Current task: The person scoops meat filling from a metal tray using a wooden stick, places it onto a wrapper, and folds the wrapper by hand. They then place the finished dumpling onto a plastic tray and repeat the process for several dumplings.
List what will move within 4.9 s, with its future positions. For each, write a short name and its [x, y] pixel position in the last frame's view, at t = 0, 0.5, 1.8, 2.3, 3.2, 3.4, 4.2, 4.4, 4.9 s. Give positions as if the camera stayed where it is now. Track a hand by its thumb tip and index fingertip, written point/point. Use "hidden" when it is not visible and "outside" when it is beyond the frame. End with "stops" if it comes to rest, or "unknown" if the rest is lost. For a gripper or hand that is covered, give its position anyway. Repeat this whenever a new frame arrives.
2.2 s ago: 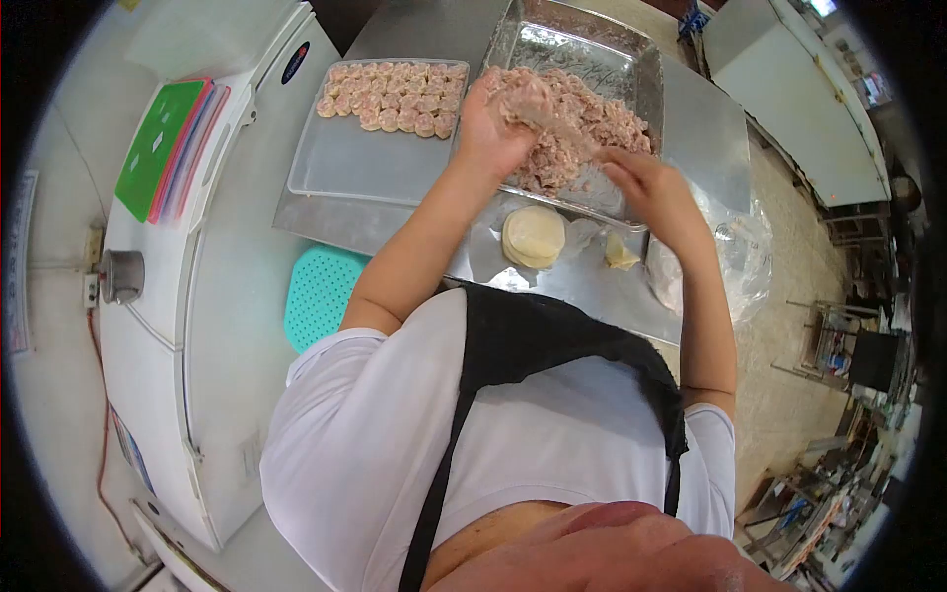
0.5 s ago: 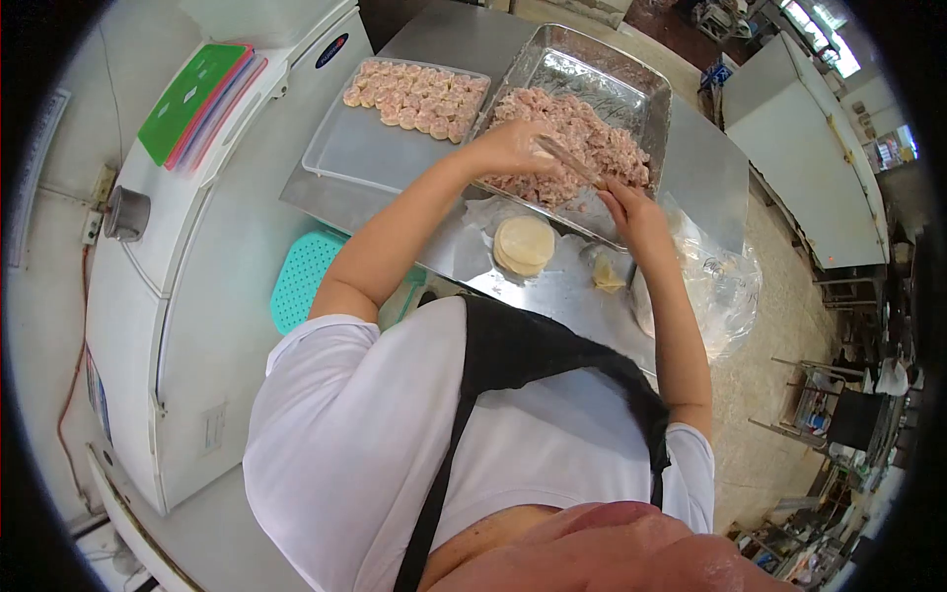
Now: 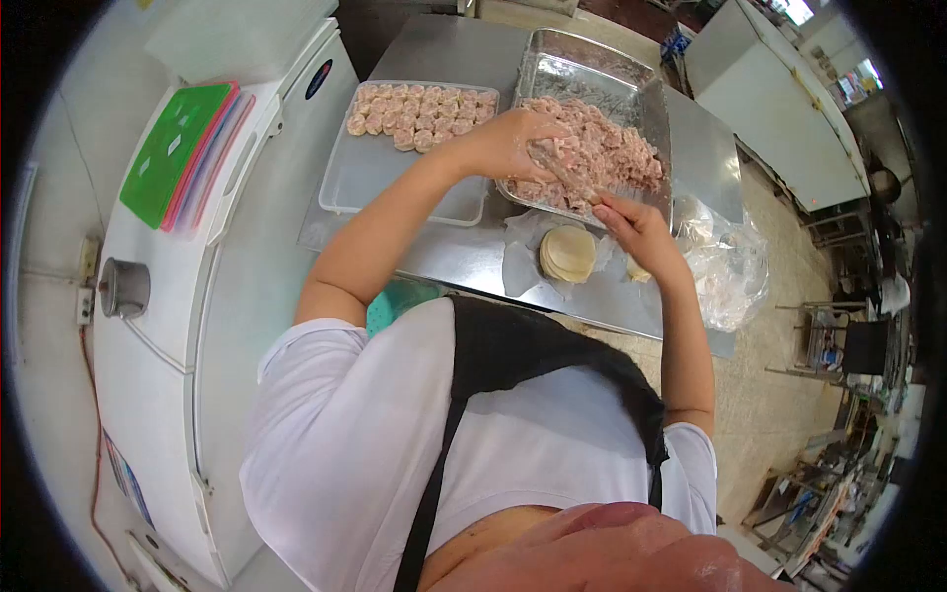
wooden-handled spreading stick: [570, 179] [606, 195] [626, 182] [631, 209] [626, 219] [625, 221] [601, 217] [587, 185] [586, 163]
meat dumpling in round wrapper: [543, 152] [556, 140] [485, 144] [382, 143] stops
meat dumpling in round wrapper: [570, 250] [570, 250] [570, 250] [570, 250] [570, 250] [577, 248] [510, 154] [480, 143] [506, 130]
left hand: [553, 181]/[572, 134] [569, 169]/[561, 129] [500, 166]/[495, 131] [389, 143]/[369, 116] [584, 261]/[585, 245] [585, 243]/[581, 236] [502, 148]/[495, 130] [468, 137]/[461, 122] [489, 111]/[496, 104]
right hand: [608, 207]/[604, 193] [638, 217]/[635, 214] [650, 209]/[647, 199] [640, 246]/[631, 242] [651, 198]/[651, 199] [655, 218]/[657, 220] [618, 212]/[627, 219] [600, 182]/[606, 190] [602, 177]/[594, 189]

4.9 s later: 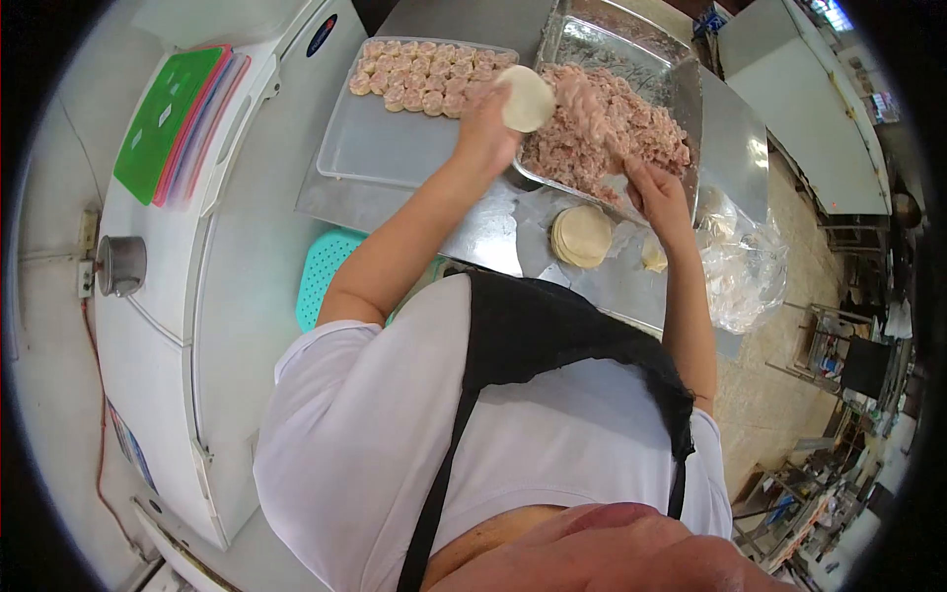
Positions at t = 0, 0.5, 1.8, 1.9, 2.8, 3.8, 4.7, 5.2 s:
wooden-handled spreading stick: [611, 145] [630, 157] [649, 168] [665, 180] [558, 161] [644, 200] [611, 196] [604, 184]
meat dumpling in round wrapper: [524, 99] [587, 118] [584, 141] [578, 138] [515, 128] [380, 99] stops
meat dumpling in round wrapper: [584, 234] [584, 234] [584, 234] [584, 234] [584, 234] [584, 234] [589, 230] [493, 135]
left hand: [505, 78]/[514, 70] [552, 78]/[606, 88] [618, 166]/[602, 131] [610, 168]/[599, 124] [534, 176]/[540, 125] [399, 113]/[392, 76] [596, 218]/[589, 210] [487, 121]/[484, 108]
right hand: [627, 163]/[617, 173] [657, 187]/[655, 171] [676, 184]/[671, 171] [691, 192]/[685, 184] [602, 195]/[601, 175] [675, 218]/[687, 229] [634, 196]/[644, 197] [628, 188]/[623, 192]

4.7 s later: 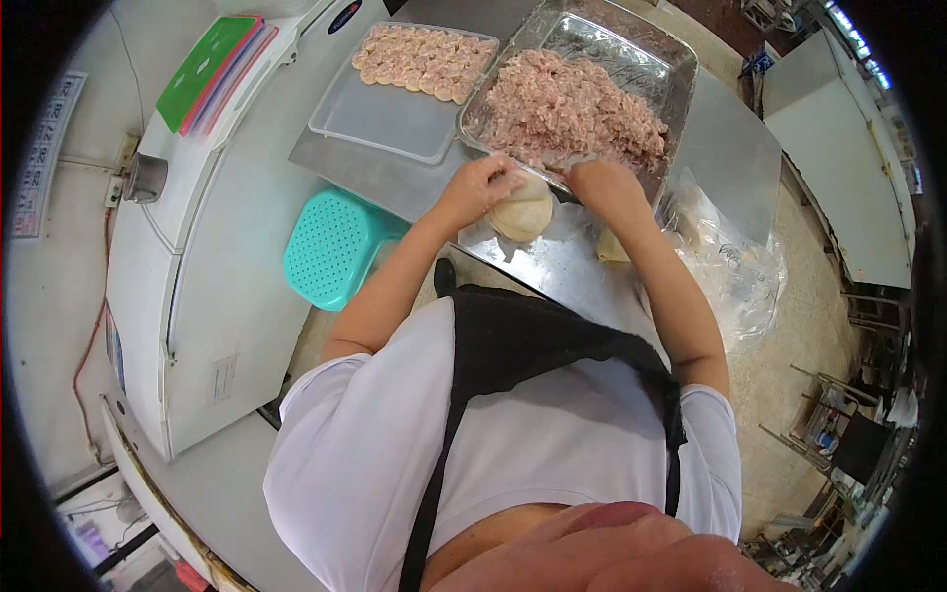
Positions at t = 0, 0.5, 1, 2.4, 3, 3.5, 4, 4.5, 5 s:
wooden-handled spreading stick: [553, 170] [534, 150] [514, 107] [588, 129] [547, 112] [417, 94] [532, 146] [517, 147] [575, 153]
meat dumpling in round wrapper: [522, 200] [432, 100] [483, 79] [524, 108] [506, 95] [376, 81] [349, 70] stops
left hand: [520, 182]/[520, 176] [414, 82]/[422, 74] [433, 43]/[488, 49] [545, 125]/[539, 101] [512, 119]/[512, 85] [372, 97]/[381, 75] [342, 73]/[339, 55] [345, 66]/[345, 57] [389, 133]/[391, 115]
right hand: [577, 171]/[594, 176] [556, 153]/[559, 162] [541, 128]/[547, 120] [619, 154]/[617, 142] [584, 147]/[584, 129] [445, 118]/[454, 110] [522, 184]/[529, 176] [508, 184]/[516, 175] [598, 181]/[614, 185]

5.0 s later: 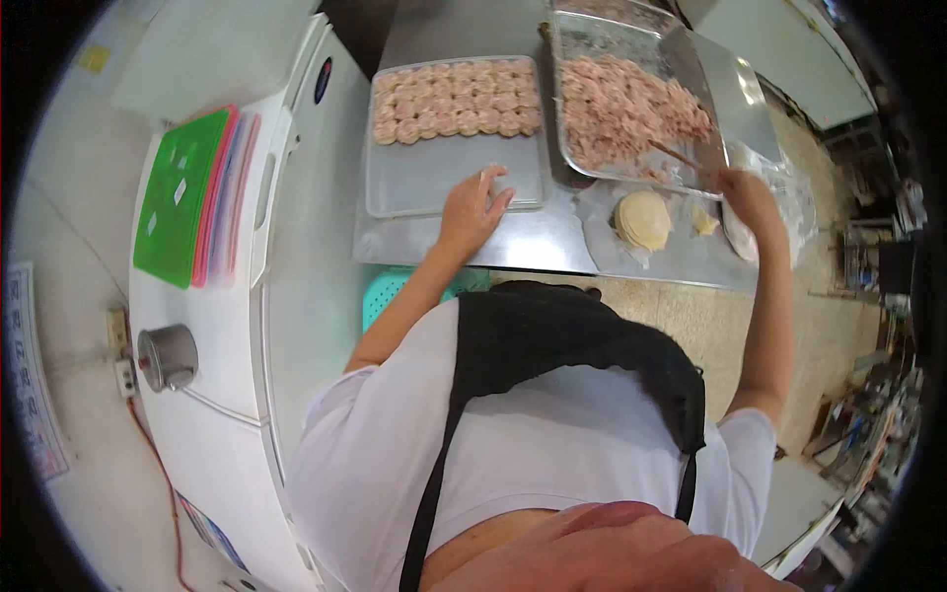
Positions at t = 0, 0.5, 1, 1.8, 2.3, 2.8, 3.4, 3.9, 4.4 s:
wooden-handled spreading stick: [681, 157] [683, 176] [700, 146] [667, 174] [628, 163] [680, 136] [742, 134] [711, 152] [704, 139]
meat dumpling in round wrapper: [644, 218] [644, 218] [652, 215] [575, 157] [523, 142] [612, 113] [676, 112] [689, 147] [658, 130]
left hand: [506, 190]/[497, 169] [537, 184]/[524, 170] [662, 228]/[660, 213] [572, 144]/[564, 131] [518, 128]/[511, 117] [572, 77]/[615, 75] [686, 97]/[676, 79] [708, 163]/[702, 135] [681, 150]/[662, 114]
right hand: [714, 177]/[719, 175] [711, 166]/[715, 168] [722, 156]/[721, 156] [691, 172]/[696, 174] [652, 162]/[661, 166] [712, 153]/[707, 138] [759, 146]/[747, 131] [736, 163]/[721, 150] [728, 149]/[719, 141]

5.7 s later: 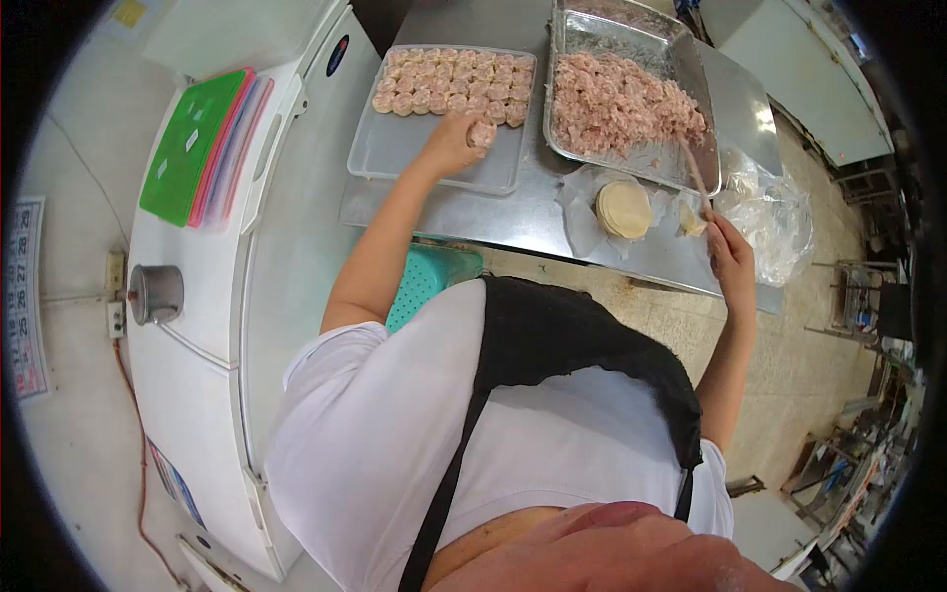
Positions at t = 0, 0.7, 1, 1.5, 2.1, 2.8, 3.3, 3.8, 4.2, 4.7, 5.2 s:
wooden-handled spreading stick: [695, 175] [645, 148] [604, 144] [625, 157] [619, 96] [677, 100] [713, 153] [675, 124] [712, 137] [717, 126] [651, 129]
meat dumpling in round wrapper: [481, 135] [515, 130] stops
meat dumpling in round wrapper: [624, 207] [624, 207] [624, 207] [633, 203] [586, 70] [620, 76] [678, 133] [632, 117] [673, 120] [646, 122] [469, 121]
left hand: [486, 145]/[479, 119] [510, 142]/[506, 100] [585, 173]/[588, 148] [643, 201]/[636, 196] [554, 40]/[583, 40] [602, 35]/[619, 44] [700, 157]/[706, 128] [649, 130]/[635, 112] [701, 140]/[694, 104] [681, 151]/[663, 119] [488, 135]/[476, 110]
right hand: [708, 224]/[702, 211] [672, 151]/[684, 160] [632, 148]/[633, 148] [646, 151]/[654, 157] [640, 118]/[632, 103] [717, 133]/[706, 119] [736, 168]/[719, 159] [702, 144]/[693, 131] [748, 157]/[731, 145] [751, 148]/[740, 136] [678, 158]/[667, 144]

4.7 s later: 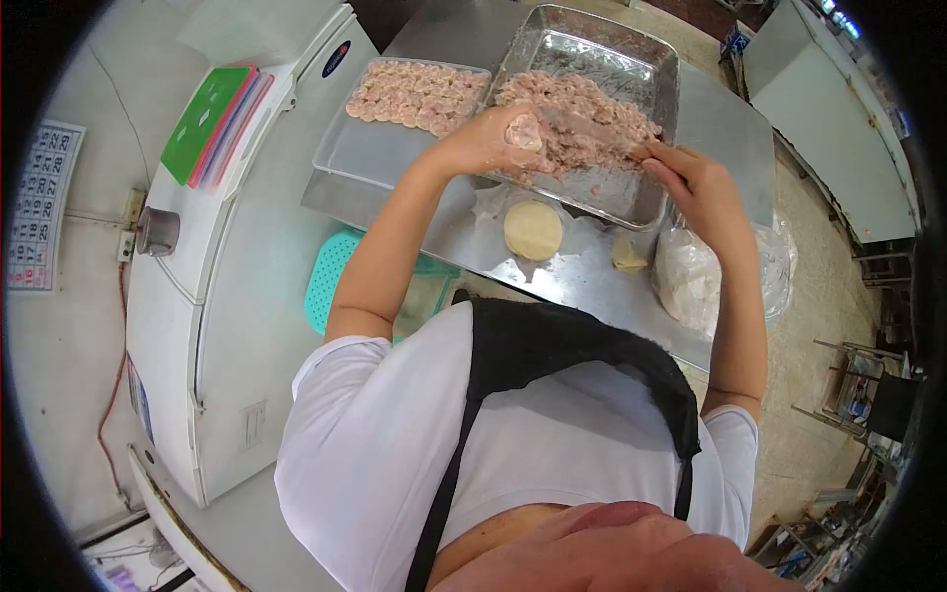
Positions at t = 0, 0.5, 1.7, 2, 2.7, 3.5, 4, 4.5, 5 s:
wooden-handled spreading stick: [604, 136] [534, 143] [591, 187] [628, 161] [603, 200] [525, 146] [544, 115] [556, 135] [566, 121]
meat dumpling in round wrapper: [524, 135] [391, 133] [431, 139] stops
meat dumpling in round wrapper: [534, 229] [534, 229] [534, 229] [542, 227] [446, 149] [410, 136] [506, 112] [514, 102] [505, 88]
left hand: [549, 164]/[544, 132] [398, 147]/[397, 123] [539, 239]/[555, 211] [541, 226]/[545, 216] [437, 136]/[443, 127] [402, 126]/[402, 117] [463, 83]/[500, 79] [457, 69]/[516, 70] [513, 101]/[512, 58]
right hand: [647, 161]/[643, 150] [554, 173]/[554, 159] [630, 180]/[634, 183] [644, 184]/[646, 185] [639, 204]/[642, 208] [544, 152]/[554, 157] [560, 142]/[557, 147] [597, 157]/[594, 142] [604, 133]/[592, 134]

